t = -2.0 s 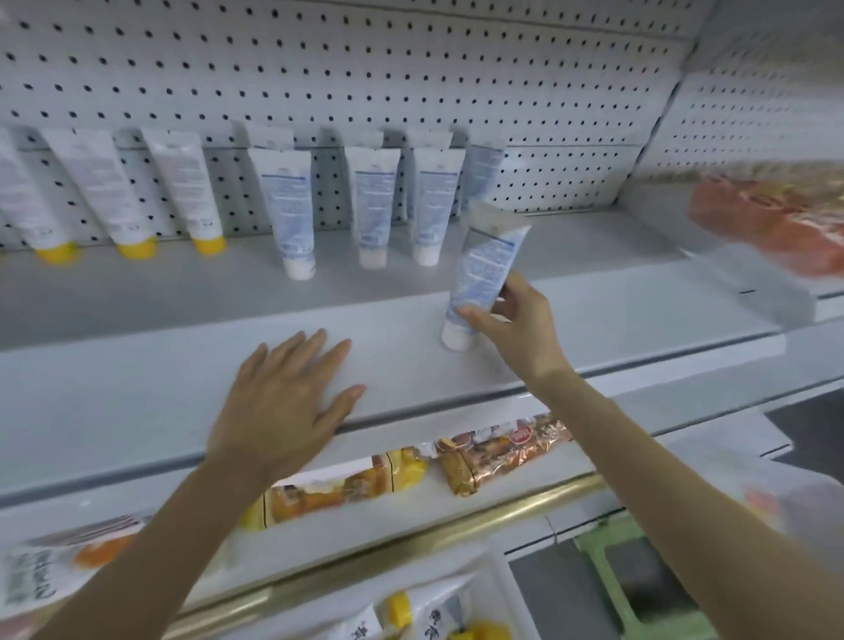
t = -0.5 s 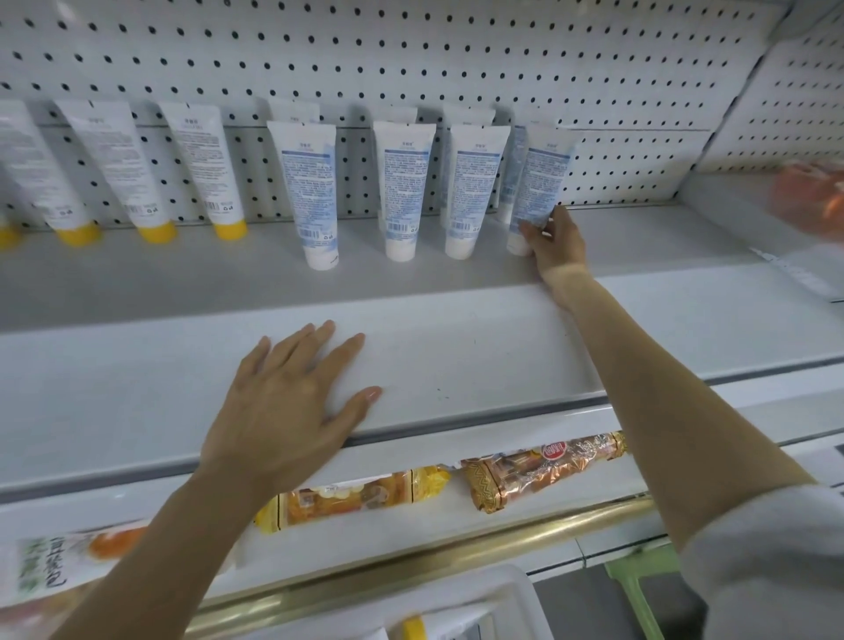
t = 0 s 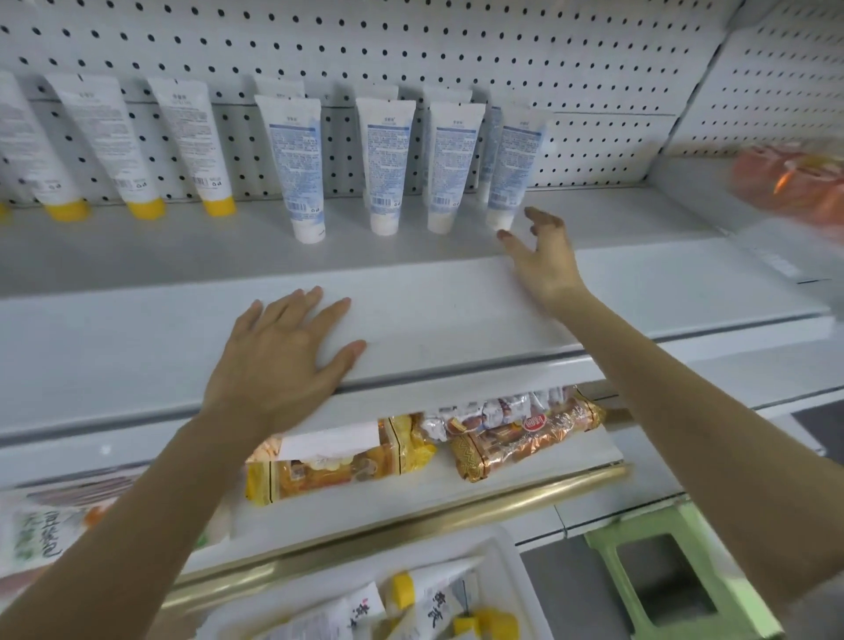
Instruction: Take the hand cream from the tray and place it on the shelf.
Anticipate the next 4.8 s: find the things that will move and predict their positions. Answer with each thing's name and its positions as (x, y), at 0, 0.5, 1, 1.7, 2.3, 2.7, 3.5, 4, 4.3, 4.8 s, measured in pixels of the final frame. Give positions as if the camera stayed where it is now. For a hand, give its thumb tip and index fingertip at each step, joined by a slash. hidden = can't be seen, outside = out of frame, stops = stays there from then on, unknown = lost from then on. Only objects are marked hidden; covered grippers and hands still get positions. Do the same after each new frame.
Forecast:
left hand: (356, 340)/(343, 292) (327, 539)/(324, 465) outside outside outside outside outside outside outside outside
right hand: (503, 228)/(530, 208) (421, 560)/(439, 433) outside outside outside outside outside outside (420, 597)/(408, 602) (199, 518)/(192, 499)

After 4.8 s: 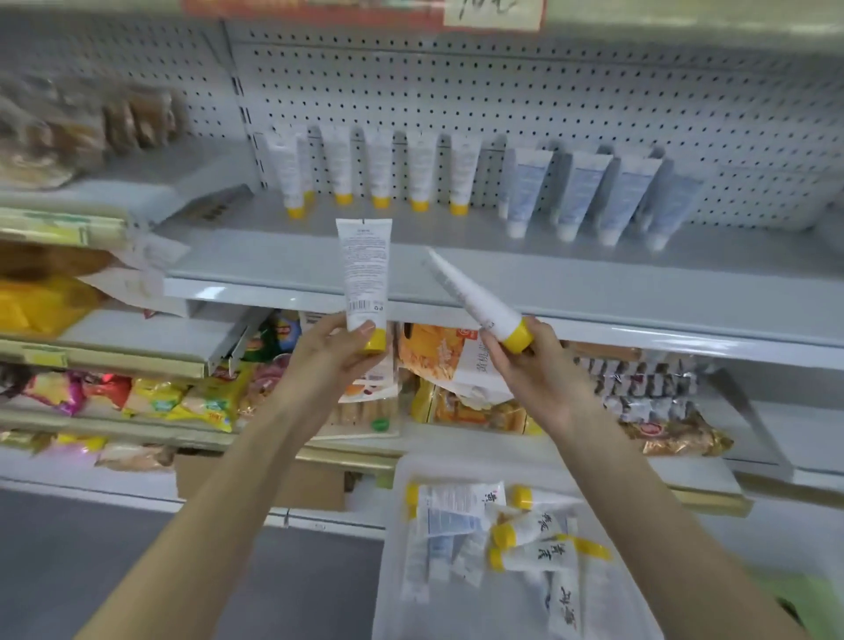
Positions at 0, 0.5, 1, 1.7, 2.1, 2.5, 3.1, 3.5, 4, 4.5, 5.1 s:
white hand cream tube with yellow cap: (365, 280) (288, 242) (235, 191) (241, 197) (241, 198) (240, 196) (288, 207) (350, 203) (376, 181) (377, 182) (373, 193)
white hand cream tube with yellow cap: (480, 301) (362, 241) (308, 188) (326, 182) (335, 176) stops
left hand: (373, 328)/(374, 316) (300, 286)/(300, 272) (247, 236)/(233, 207) (255, 238)/(240, 213) (256, 237)/(240, 213) (256, 237)/(240, 211) (285, 253)/(283, 228) (315, 257)/(322, 235) (311, 249)/(325, 231) (316, 251)/(324, 231) (351, 263)/(356, 235)
right hand: (518, 315)/(501, 318) (389, 275)/(367, 283) (315, 215)/(316, 213) (323, 220)/(338, 198) (336, 211)/(344, 191) (335, 217)/(345, 200) (286, 223)/(286, 211) (343, 220)/(351, 203) (365, 196)/(380, 192) (368, 199)/(379, 193) (401, 282)/(430, 251)

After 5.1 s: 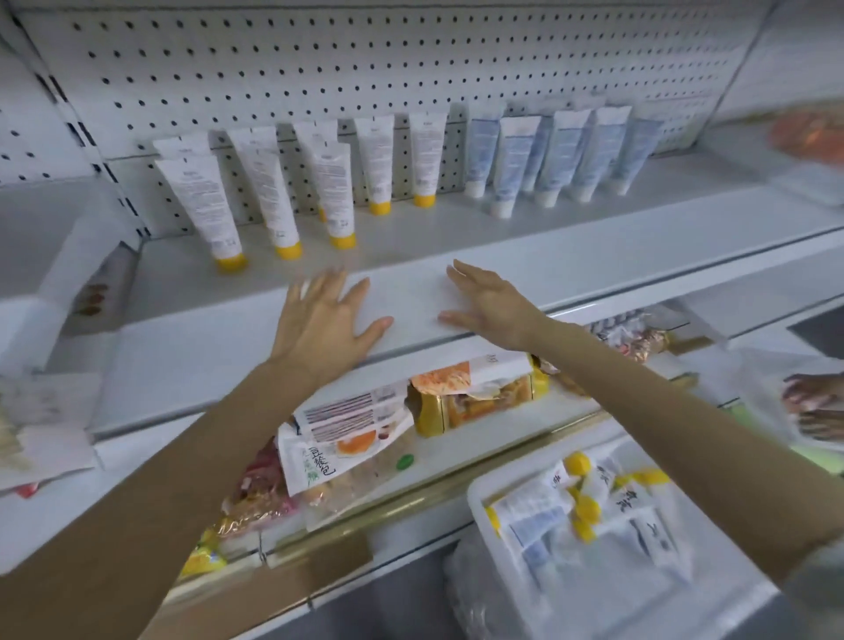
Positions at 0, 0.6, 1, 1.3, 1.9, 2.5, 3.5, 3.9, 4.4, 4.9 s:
white hand cream tube with yellow cap: (615, 511) (615, 511) (615, 511) (614, 513) (636, 541) (546, 587) (642, 457) (653, 421) (519, 368) (374, 279)
white hand cream tube with yellow cap: (597, 487) (597, 487) (597, 487) (597, 487) (597, 487) (600, 491) (686, 438) (692, 396) (595, 317) (474, 258)
left hand: (385, 316)/(363, 274) (599, 492)/(554, 456) outside/(494, 638) (548, 625)/(521, 638) (626, 554)/(616, 543) (540, 564)/(557, 588) (658, 453)/(647, 450) (673, 408)/(650, 409) (512, 351)/(551, 356) (383, 273)/(385, 276)
right hand: (443, 314)/(452, 265) (645, 456)/(629, 384) (645, 524)/(648, 509) (624, 508)/(626, 525) (645, 515)/(648, 536) (596, 494)/(591, 508) (726, 470)/(678, 449) (763, 412)/(662, 399) (659, 353)/(565, 338) (486, 279)/(463, 282)

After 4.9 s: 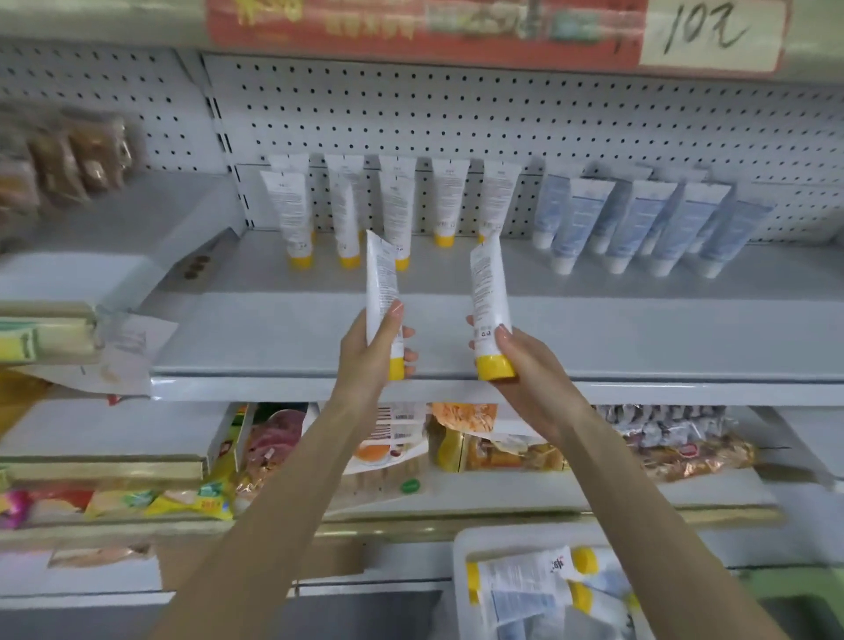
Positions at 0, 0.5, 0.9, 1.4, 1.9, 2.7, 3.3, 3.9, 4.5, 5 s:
white hand cream tube with yellow cap: (384, 303) (353, 270) (352, 272) (353, 273) (418, 277) (513, 227) (510, 224) (508, 225) (508, 225) hidden
white hand cream tube with yellow cap: (489, 306) (472, 275) (459, 229) (453, 224) (453, 225) (453, 225) (453, 225) (453, 225) (453, 225) hidden
left hand: (397, 300)/(400, 303) (377, 297)/(360, 267) (381, 300)/(360, 266) (378, 309)/(363, 273) (422, 330)/(416, 294) (472, 325)/(457, 291) (470, 324)/(456, 291) (470, 324)/(454, 295) (554, 493)/(522, 455) outside
right hand: (493, 329)/(471, 326) (456, 311)/(465, 282) (447, 265)/(451, 249) (444, 259)/(448, 244) (441, 299)/(439, 274) (501, 247)/(520, 239) (497, 246)/(512, 244) (514, 345)/(540, 316) (614, 516)/(614, 457) outside

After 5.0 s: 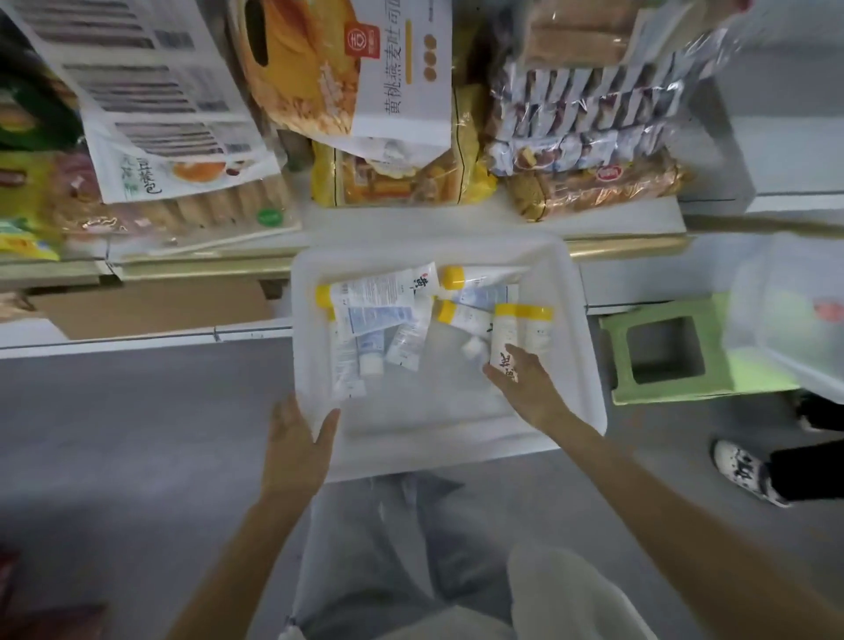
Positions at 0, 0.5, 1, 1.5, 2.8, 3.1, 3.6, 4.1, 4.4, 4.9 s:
white hand cream tube with yellow cap: (504, 340) (504, 340) (490, 344) (416, 391) (237, 365) (212, 351) (186, 306) (175, 261) outside outside
white hand cream tube with yellow cap: (378, 289) (378, 289) (378, 289) (378, 289) (375, 286) (372, 280) (369, 279) (283, 253) (114, 208) outside
left hand: (334, 412)/(294, 391) (326, 405)/(297, 400) (320, 415)/(297, 412) (332, 380)/(323, 360) (210, 363)/(266, 374) (187, 346)/(238, 359) (163, 303)/(212, 323) (148, 270)/(212, 281) outside/(84, 272) outside
right hand: (484, 365)/(503, 347) (489, 349)/(512, 357) (469, 354)/(496, 360) (434, 405)/(427, 377) (345, 284)/(349, 301) (347, 278)/(340, 297) (352, 275)/(341, 287) (272, 279)/(272, 278) (114, 254)/(115, 232) outside

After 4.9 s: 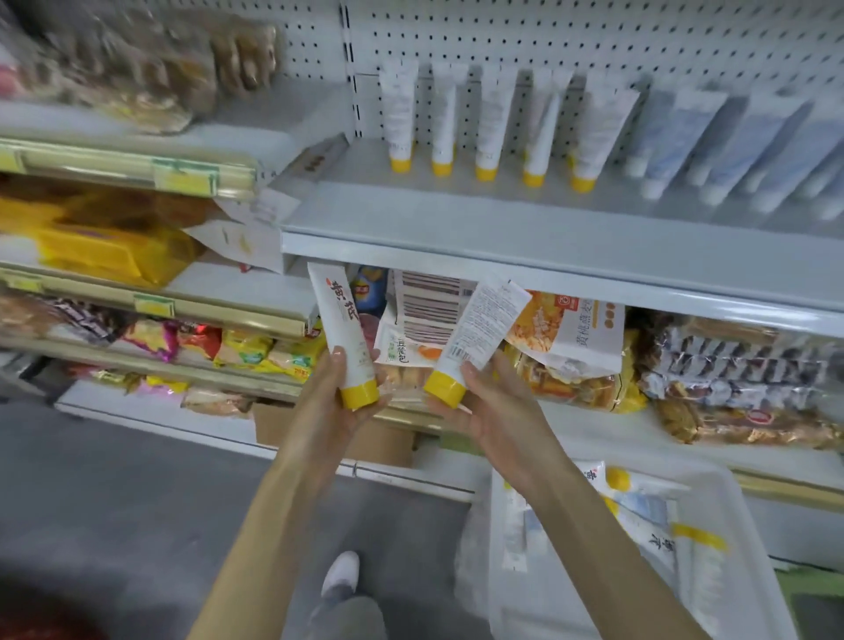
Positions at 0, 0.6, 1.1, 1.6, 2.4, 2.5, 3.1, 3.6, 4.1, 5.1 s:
white hand cream tube with yellow cap: (343, 333) (279, 175) (319, 152) (319, 157) (377, 161) (397, 163) (438, 152) stops
white hand cream tube with yellow cap: (477, 339) (425, 175) (410, 144) (400, 146) stops
left hand: (343, 350)/(365, 341) (287, 207)/(297, 190) (333, 197)/(326, 165) (334, 202)/(324, 172) (385, 215)/(383, 186) (403, 217)/(403, 186) (404, 207)/(405, 195) (408, 221)/(408, 216) (407, 220)/(407, 214) (423, 276)/(425, 271)
right hand: (458, 367)/(452, 336) (378, 200)/(406, 186) (386, 178)/(399, 143) (389, 184)/(400, 164) (378, 188)/(383, 157) (389, 185)/(395, 157) (429, 171)/(441, 152) (433, 184)/(445, 158) (429, 181)/(439, 156) (460, 287)/(493, 247)

